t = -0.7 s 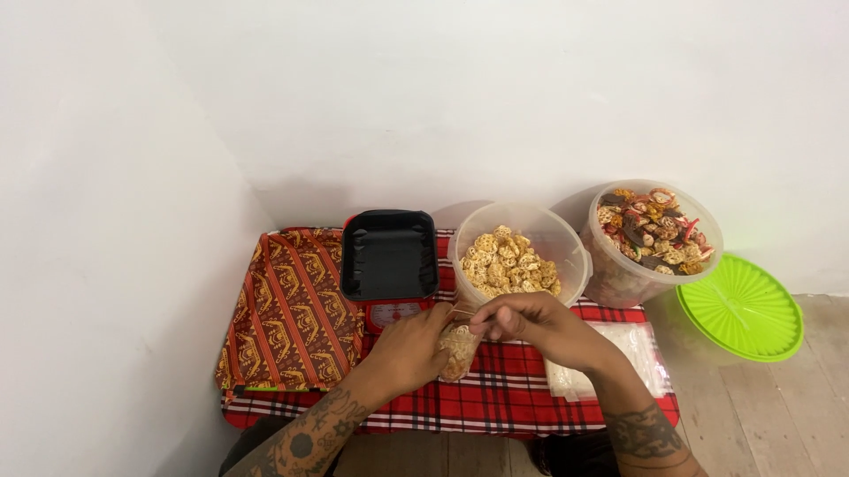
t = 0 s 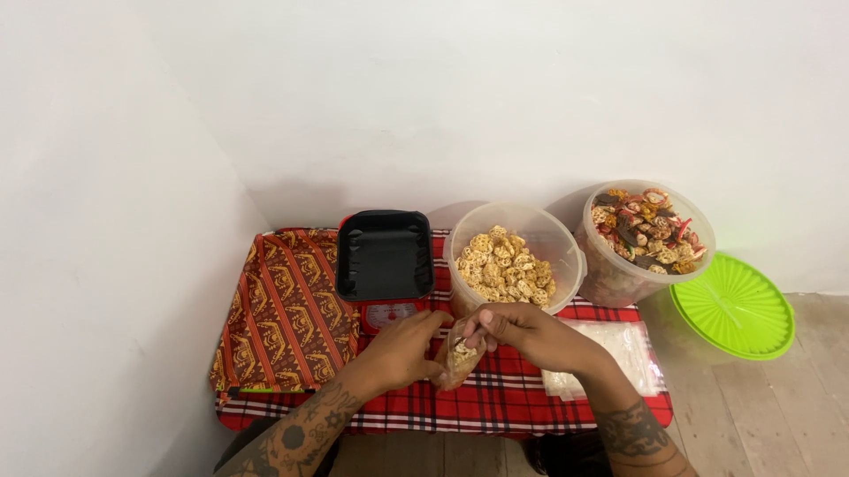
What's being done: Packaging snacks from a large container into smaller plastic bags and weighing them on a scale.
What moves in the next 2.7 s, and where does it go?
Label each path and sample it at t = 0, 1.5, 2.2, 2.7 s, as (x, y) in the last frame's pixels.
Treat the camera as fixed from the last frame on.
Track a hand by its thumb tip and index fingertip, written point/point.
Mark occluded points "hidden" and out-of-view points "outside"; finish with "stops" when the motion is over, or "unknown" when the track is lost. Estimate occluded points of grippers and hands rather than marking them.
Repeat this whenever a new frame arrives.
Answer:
left hand: (436, 378)/(444, 321) (458, 384)/(465, 329) (461, 375)/(461, 306) (461, 374)/(458, 308)
right hand: (486, 314)/(466, 338) (490, 331)/(471, 340) (510, 315)/(492, 325) (476, 333)/(455, 345)

